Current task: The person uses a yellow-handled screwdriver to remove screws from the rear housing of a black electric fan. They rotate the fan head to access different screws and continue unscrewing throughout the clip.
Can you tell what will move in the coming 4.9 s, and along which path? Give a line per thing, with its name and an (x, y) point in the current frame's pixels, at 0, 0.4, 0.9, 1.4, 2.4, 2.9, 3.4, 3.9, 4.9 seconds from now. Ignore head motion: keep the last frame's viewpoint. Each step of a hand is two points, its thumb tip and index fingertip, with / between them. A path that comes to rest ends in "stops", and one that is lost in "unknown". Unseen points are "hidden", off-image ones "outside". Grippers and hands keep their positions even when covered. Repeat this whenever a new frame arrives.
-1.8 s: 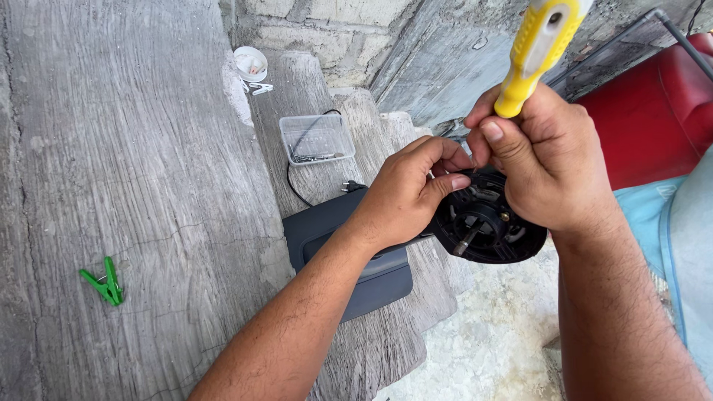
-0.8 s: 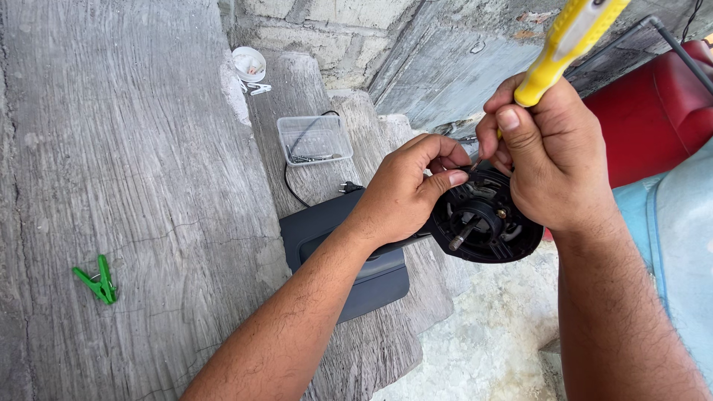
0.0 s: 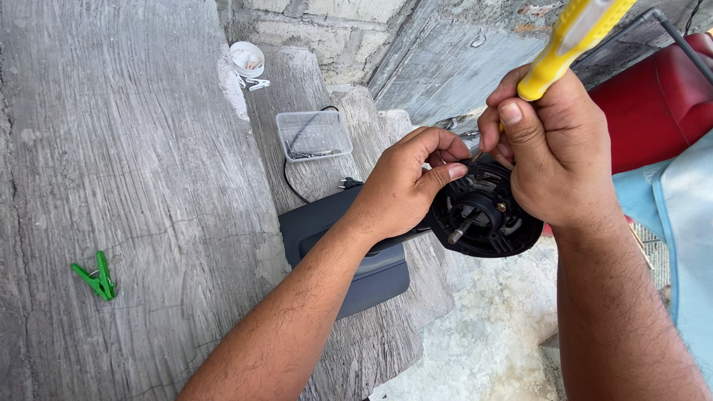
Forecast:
yellow-handled screwdriver: (544, 74) (557, 73) (568, 63) (570, 63) (551, 347) (463, 294) (468, 279) (466, 274) (469, 262)
black electric fan: (479, 213) (479, 214) (510, 213) (526, 229) (520, 220) (525, 218) (526, 215) (538, 211) (527, 203)
left hand: (464, 171)/(463, 156) (468, 171)/(464, 155) (518, 224)/(493, 199) (516, 212)/(503, 209) (513, 175)/(552, 157) (510, 176)/(543, 164) (511, 179)/(544, 164) (514, 179)/(550, 168) (452, 323)/(407, 308)
right hand: (506, 98)/(497, 105) (522, 91)/(513, 101) (537, 75)/(528, 78) (536, 83)/(526, 84) (526, 286)/(541, 285) (477, 268)/(476, 256) (476, 257)/(481, 241) (487, 242)/(503, 260) (469, 232)/(500, 237)

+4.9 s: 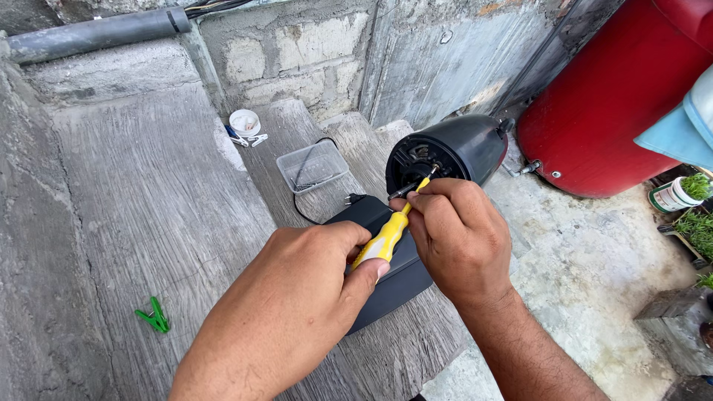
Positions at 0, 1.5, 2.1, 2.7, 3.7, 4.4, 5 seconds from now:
yellow-handled screwdriver: (393, 227) (379, 196) (376, 206) (368, 209) (392, 209) (404, 191) (401, 198)
black electric fan: (432, 167) (432, 184) (422, 187) (438, 195) (438, 197) (440, 193) (449, 205)
left hand: (378, 276)/(351, 275) (361, 218)/(368, 198) (374, 217)/(369, 213) (374, 221)/(370, 206) (385, 224)/(373, 220) (380, 209)/(380, 207) (384, 217)/(381, 194)
right hand: (399, 204)/(416, 201) (445, 223)/(437, 123) (439, 233)/(425, 121) (466, 236)/(418, 132) (456, 234)/(418, 134) (457, 238)/(410, 133) (420, 194)/(416, 181)

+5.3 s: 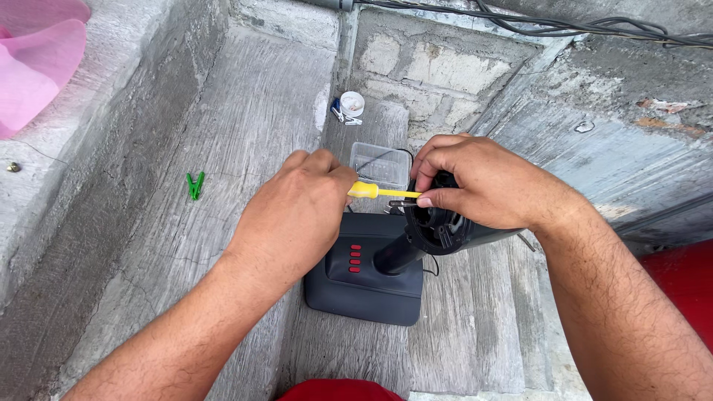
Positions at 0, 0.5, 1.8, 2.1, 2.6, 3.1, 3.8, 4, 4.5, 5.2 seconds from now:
yellow-handled screwdriver: (365, 190) (362, 193) (409, 147) (492, 87) (477, 104) (632, 220) (602, 187) (599, 184) (591, 166) (533, 121)
black electric fan: (435, 226) (434, 228) (438, 212) (453, 211) (458, 212) (457, 214) (452, 208) (448, 205) (448, 200) (439, 196)
left hand: (331, 196)/(340, 186) (342, 206)/(351, 184) (379, 175)/(352, 116) (438, 201)/(433, 184) (443, 202)/(439, 196) (435, 278)/(412, 157) (455, 261)/(419, 157) (452, 255)/(419, 153) stops
right hand: (421, 204)/(422, 192) (415, 203)/(412, 190) (463, 144)/(455, 134) (504, 123)/(491, 131) (493, 134)/(481, 141) (599, 234)/(596, 222) (529, 212)/(555, 214) (525, 210)/(552, 215) (558, 191)/(564, 198) (500, 138)/(503, 142)

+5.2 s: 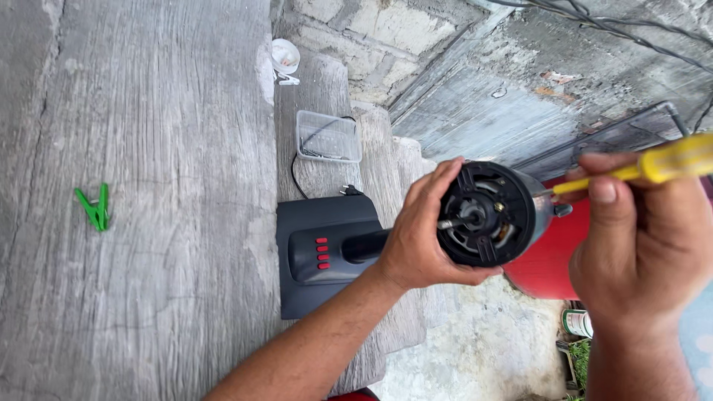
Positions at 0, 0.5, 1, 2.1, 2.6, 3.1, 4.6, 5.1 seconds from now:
yellow-handled screwdriver: (652, 167) (563, 322) (618, 381) (607, 299) (577, 313) (572, 317) (534, 279) (531, 286)
black electric fan: (479, 218) (476, 226) (454, 223) (388, 169) (521, 232) (518, 234) (514, 229) (510, 227)
left hand: (494, 273)/(453, 164) (474, 288)/(457, 156) (424, 263)/(424, 230) (385, 211)/(385, 190) (502, 230)/(549, 173) (525, 206)/(539, 178) (522, 200)/(537, 180) (525, 193)/(538, 175)
right hand: (605, 180)/(596, 179) (531, 270)/(573, 286) (602, 345)/(616, 360) (593, 316)/(618, 299) (565, 322)/(585, 314) (555, 328)/(582, 319) (546, 302)/(557, 293) (545, 314)/(545, 303)

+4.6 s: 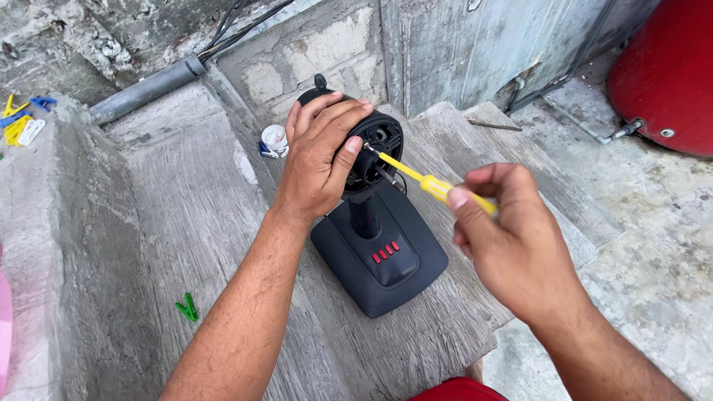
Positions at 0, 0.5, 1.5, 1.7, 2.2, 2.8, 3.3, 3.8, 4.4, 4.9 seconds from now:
yellow-handled screwdriver: (435, 187) (419, 198) (406, 191) (407, 192) (411, 199) (424, 80) (392, 84) (372, 86) (368, 86) (382, 93)
black electric fan: (368, 165) (356, 167) (348, 167) (348, 166) (351, 166) (373, 136) (378, 125) (369, 119) (356, 104) (356, 103)
left hand: (361, 137)/(370, 110) (348, 134)/(362, 108) (331, 133)/(350, 110) (331, 133)/(350, 111) (337, 134)/(353, 107) (389, 149)/(367, 113) (401, 152)/(379, 118) (405, 149)/(385, 129) (405, 146)/(387, 128) (408, 147)/(393, 126)
right hand: (455, 201)/(475, 183) (434, 217)/(456, 202) (425, 210)/(448, 188) (418, 212)/(449, 190) (423, 226)/(446, 206) (427, 58)/(421, 64) (390, 63)/(380, 70) (372, 77)/(363, 86) (366, 79)/(357, 92) (376, 84)/(375, 102)

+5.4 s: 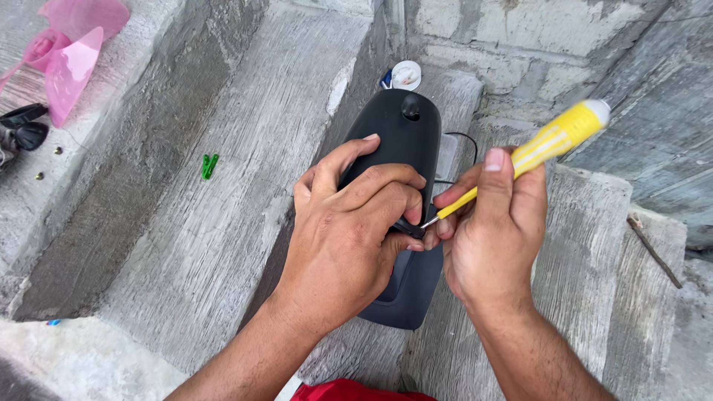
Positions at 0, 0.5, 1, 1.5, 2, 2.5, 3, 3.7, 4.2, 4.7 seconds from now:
yellow-handled screwdriver: (521, 162) (505, 168) (497, 154) (538, 175) (548, 193) (436, 94) (299, 72) (306, 91) (303, 83) (298, 88)
black electric fan: (401, 154) (402, 219) (403, 224) (402, 225) (401, 226) (350, 210) (344, 206) (317, 197) (313, 208) (324, 211)
left hand: (416, 246)/(410, 217) (397, 251)/(402, 216) (399, 246)/(406, 217) (397, 249)/(403, 223) (405, 248)/(404, 216) (338, 222)/(304, 184) (338, 210)/(314, 187) (318, 197)/(302, 175) (308, 200)/(288, 179) (313, 207)/(290, 186)
right hand: (502, 156)/(488, 163) (493, 158)/(479, 170) (483, 145)/(470, 158) (505, 166)/(500, 171) (533, 179)/(521, 181) (398, 102)/(411, 90) (287, 106)/(314, 93) (307, 119)/(335, 112) (296, 111)/(329, 97) (295, 116)/(331, 112)

